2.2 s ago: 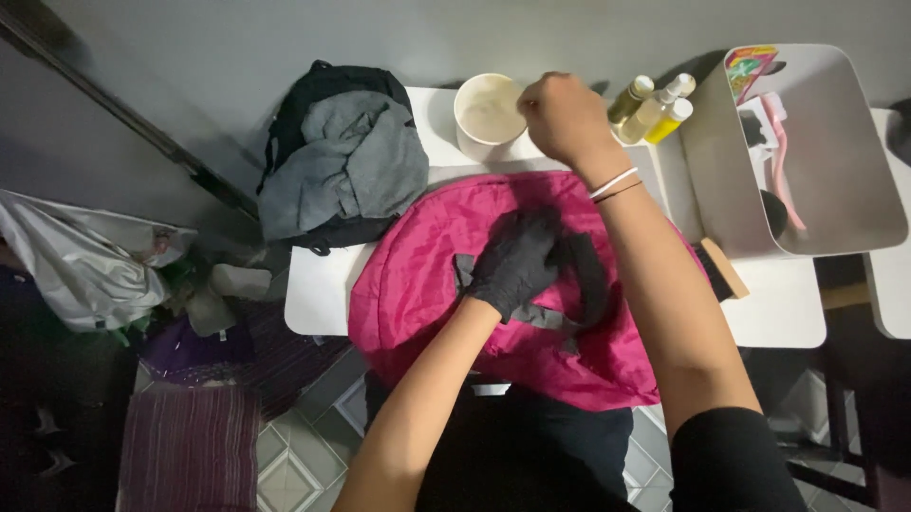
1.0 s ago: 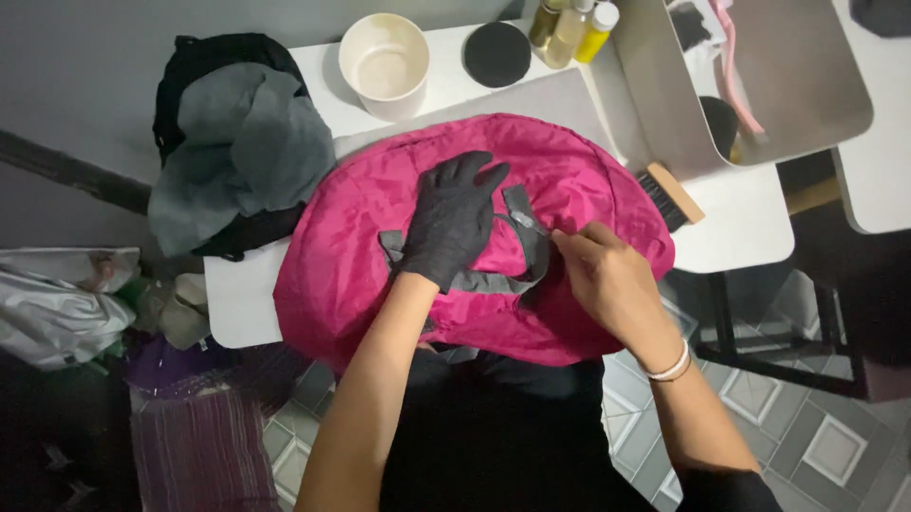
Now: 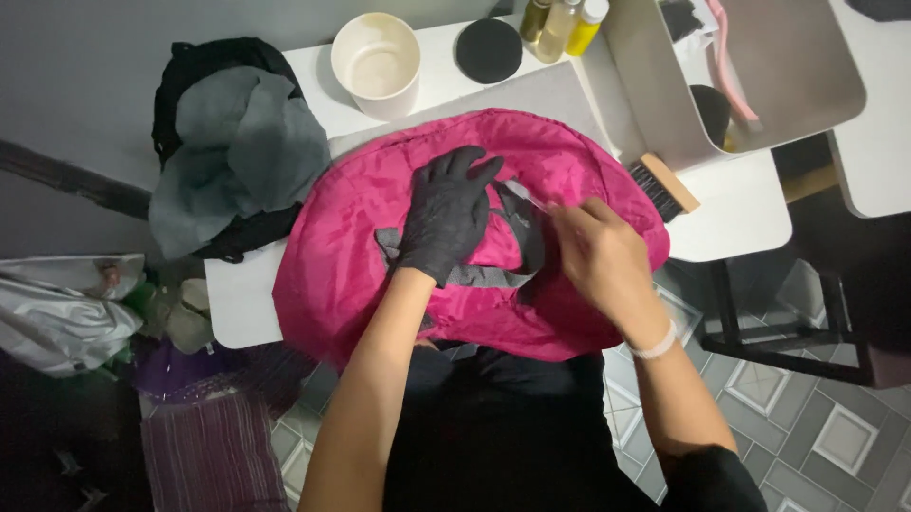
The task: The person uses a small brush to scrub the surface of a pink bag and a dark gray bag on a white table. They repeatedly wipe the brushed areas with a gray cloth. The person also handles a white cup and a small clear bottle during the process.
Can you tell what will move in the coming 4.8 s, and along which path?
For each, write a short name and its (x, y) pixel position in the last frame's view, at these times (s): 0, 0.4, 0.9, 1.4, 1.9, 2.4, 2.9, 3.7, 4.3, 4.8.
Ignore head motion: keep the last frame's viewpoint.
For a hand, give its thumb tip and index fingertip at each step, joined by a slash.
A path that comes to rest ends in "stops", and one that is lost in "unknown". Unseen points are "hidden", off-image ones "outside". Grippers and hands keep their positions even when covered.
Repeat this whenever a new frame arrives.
small clear toothbrush: (541, 206) (538, 210) (539, 200) (530, 216) (547, 211) (539, 235) (547, 224) (538, 218) (540, 203) (530, 206)
right hand: (553, 225)/(546, 225) (552, 234)/(545, 232) (543, 222)/(535, 218) (546, 227)/(539, 228) (552, 232)/(549, 234) (550, 243)/(544, 241) (551, 245)/(545, 241) (551, 234)/(544, 228) (549, 226)/(544, 224) (545, 216)/(537, 214)

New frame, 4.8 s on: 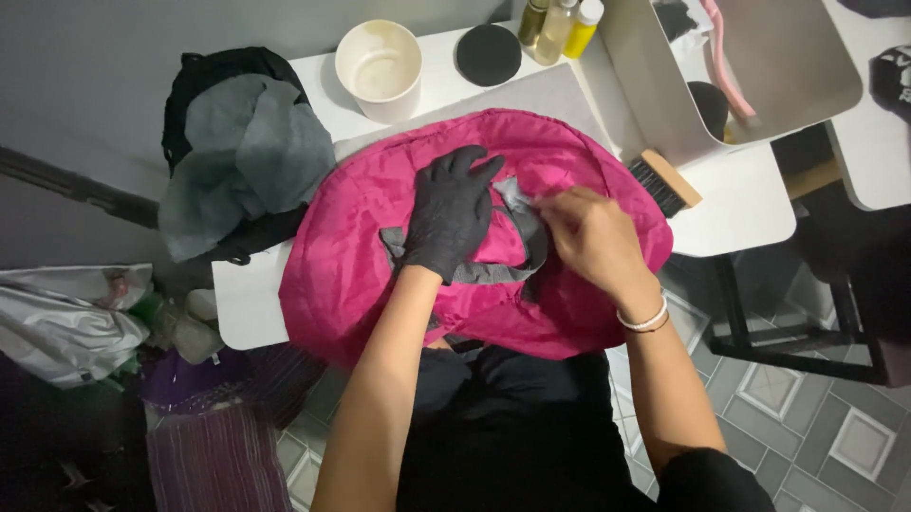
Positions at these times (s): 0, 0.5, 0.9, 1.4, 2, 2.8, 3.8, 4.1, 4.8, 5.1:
small clear toothbrush: (532, 202) (532, 202) (533, 202) (544, 202) (542, 209) (539, 212) (540, 201) (536, 209) (544, 184) (531, 204)
right hand: (548, 211)/(539, 210) (549, 211)/(537, 206) (553, 213)/(545, 207) (559, 217)/(553, 217) (567, 225)/(557, 220) (557, 226)/(549, 222) (557, 224)/(542, 216) (554, 216)/(544, 214) (556, 209)/(546, 207) (550, 214)/(535, 209)

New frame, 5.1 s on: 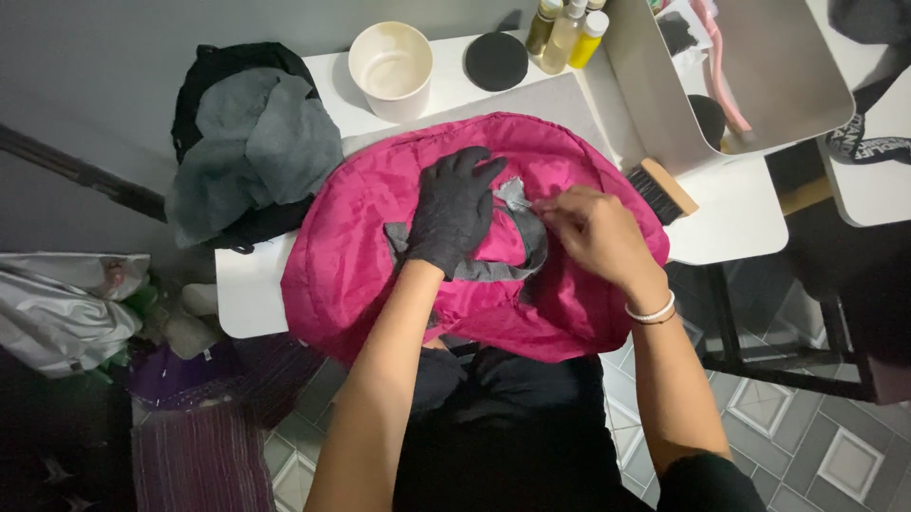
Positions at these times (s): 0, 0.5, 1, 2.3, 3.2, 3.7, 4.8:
small clear toothbrush: (535, 206) (547, 187) (541, 213) (557, 197) (543, 205) (547, 187) (543, 211)
right hand: (553, 217)/(539, 211) (557, 215)/(543, 208) (557, 220)/(550, 218) (572, 219)/(566, 213) (560, 217)/(552, 211) (560, 210)/(551, 203) (565, 218)/(552, 209)

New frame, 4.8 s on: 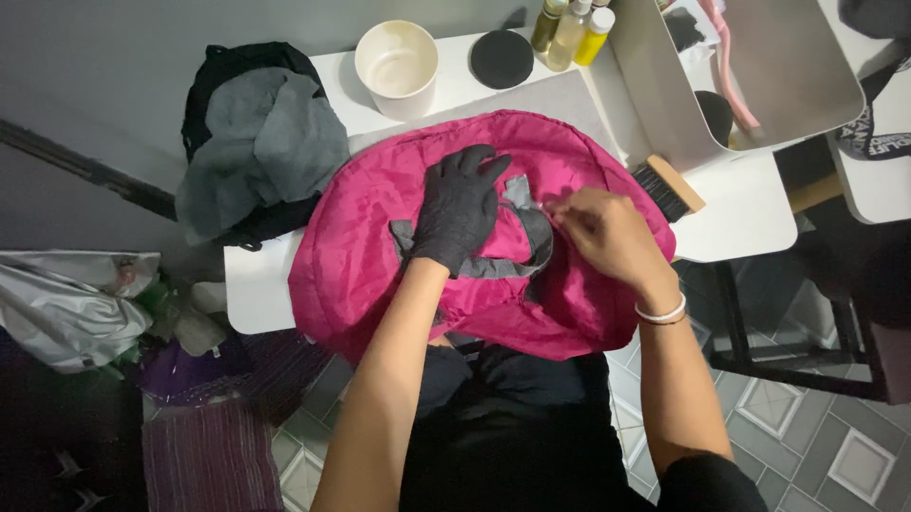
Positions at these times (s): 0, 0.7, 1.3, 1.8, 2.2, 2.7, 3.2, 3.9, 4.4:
small clear toothbrush: (547, 209) (571, 146) (575, 143) (584, 149) (562, 168) (568, 165) (575, 150) stops
gray cloth: (263, 148) (263, 148) (229, 117) (460, 190) (446, 191) (452, 193) (449, 190) (442, 185) (279, 139)
left hand: (489, 194)/(509, 162) (480, 160)/(477, 117) (253, 95)/(181, 91) (539, 213)/(532, 178) (516, 186)/(504, 161) (535, 206)/(527, 173) (515, 215)/(523, 190) (509, 198)/(510, 173) (317, 168)/(294, 168)
right hand: (568, 216)/(555, 207) (580, 167)/(575, 149) (585, 163)/(580, 148) (551, 224)/(579, 180) (550, 235)/(570, 191) stops

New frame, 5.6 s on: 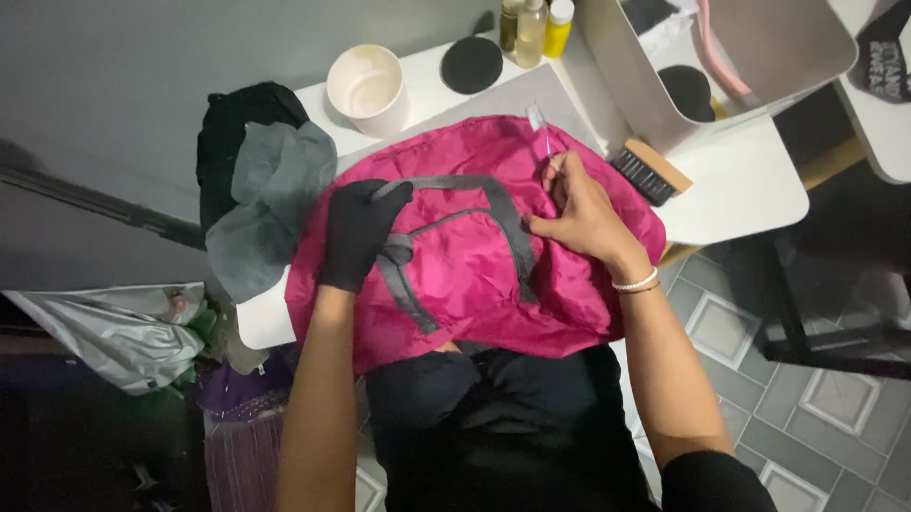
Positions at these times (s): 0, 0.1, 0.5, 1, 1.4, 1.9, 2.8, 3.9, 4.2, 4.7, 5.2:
small clear toothbrush: (547, 142) (540, 147) (525, 159) (553, 139) (477, 110) (486, 101) (452, 112) (379, 77) (359, 72) (407, 211) (417, 205)
pink bag with gray straps: (475, 243) (473, 244) (461, 239) (441, 247) (427, 250) (459, 246) (445, 242) (420, 250) (425, 251) (445, 240) (444, 241)
left hand: (416, 189)/(408, 196) (408, 187)/(406, 188) (400, 200)/(411, 205) (397, 189)/(409, 196) (399, 188)/(419, 187) (374, 211)/(368, 192) (384, 231)/(375, 203) (379, 226)/(360, 212) (380, 230)/(369, 232) (391, 231)/(374, 210) (386, 229)/(376, 220)
right hand: (529, 226)/(548, 179) (528, 225)/(545, 181) (523, 219)/(532, 180) (521, 180)/(540, 177) (459, 178)/(480, 167) (497, 153)/(505, 129) (450, 178)/(468, 144) (394, 71)/(391, 79) (376, 72)/(371, 70) (430, 225)/(417, 219) (433, 222)/(426, 218)

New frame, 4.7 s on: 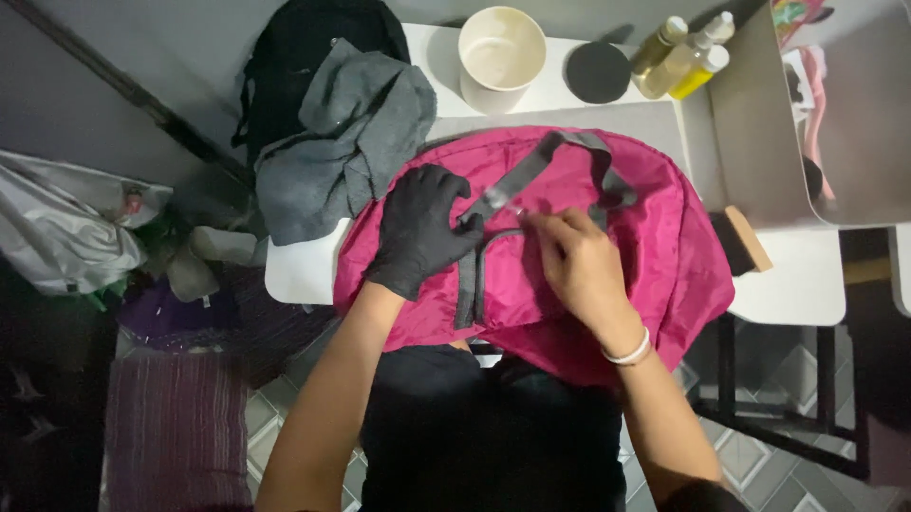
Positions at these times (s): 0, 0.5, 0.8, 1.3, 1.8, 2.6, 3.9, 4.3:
small clear toothbrush: (520, 210) (527, 207) (517, 221) (524, 207) (508, 199) (497, 215) (502, 207) (545, 76)
left hand: (474, 221)/(466, 192) (474, 218)/(466, 204) (473, 222)/(469, 202) (465, 220)/(465, 191) (470, 232)/(467, 171) (469, 231)/(464, 161) stops
right hand: (541, 234)/(527, 223) (541, 230)/(531, 223) (531, 245)/(524, 240) (540, 233)/(534, 230) (528, 224)/(526, 223) (521, 216)/(521, 220) (527, 212)/(524, 213) (566, 92)/(565, 78)

